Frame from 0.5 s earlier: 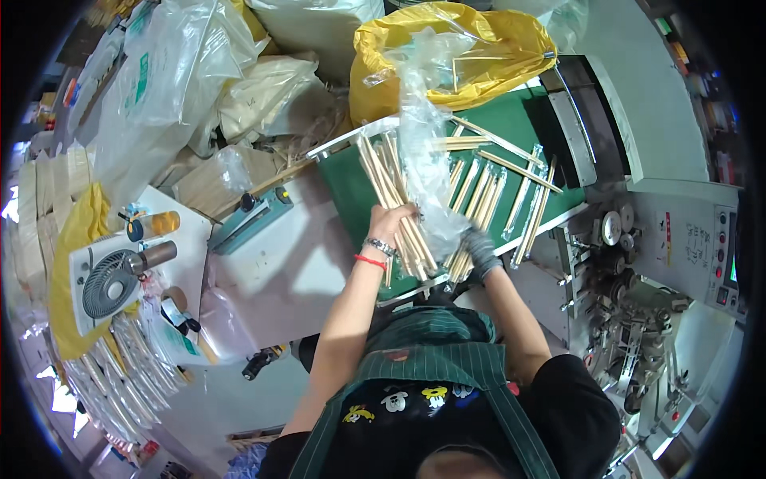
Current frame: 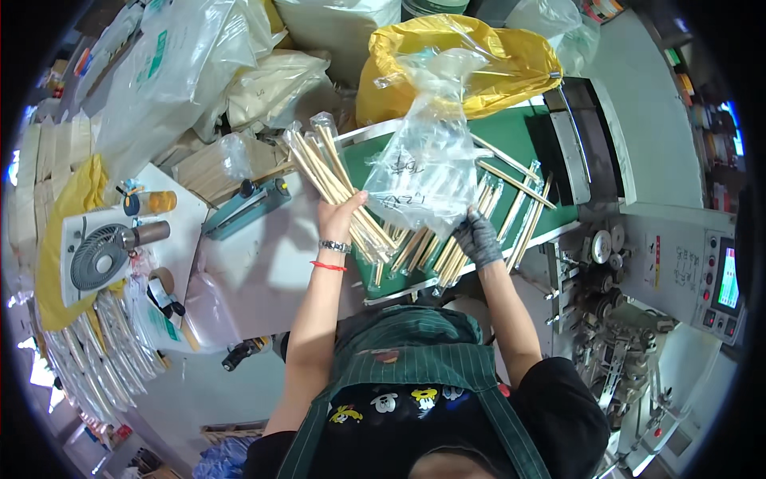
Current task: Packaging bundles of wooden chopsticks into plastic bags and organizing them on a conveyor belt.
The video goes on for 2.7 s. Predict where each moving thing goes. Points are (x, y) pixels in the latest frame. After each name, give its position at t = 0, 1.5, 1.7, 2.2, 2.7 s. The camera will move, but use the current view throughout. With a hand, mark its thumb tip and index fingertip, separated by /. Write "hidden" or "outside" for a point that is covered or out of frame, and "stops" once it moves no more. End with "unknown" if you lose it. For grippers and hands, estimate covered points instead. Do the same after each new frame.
large bundle of wrapped chopsticks: (340, 195) (333, 106) (317, 129) (297, 262) (368, 228)
clear plastic bag with handwriting: (425, 156) (407, 72) (450, 64) (464, 60) (464, 60)
small bunch of wrapped chopsticks: (433, 144) (433, 144) (433, 144) (433, 157) (421, 247)
left hand: (364, 195)/(356, 191) (355, 100)/(344, 97) (335, 121)/(328, 119) (304, 255)/(302, 252) (379, 227)/(384, 222)
right hand: (471, 208)/(462, 202) (453, 82)/(451, 88) (502, 46)/(499, 49) (431, 161)/(430, 153) (422, 269)/(413, 258)

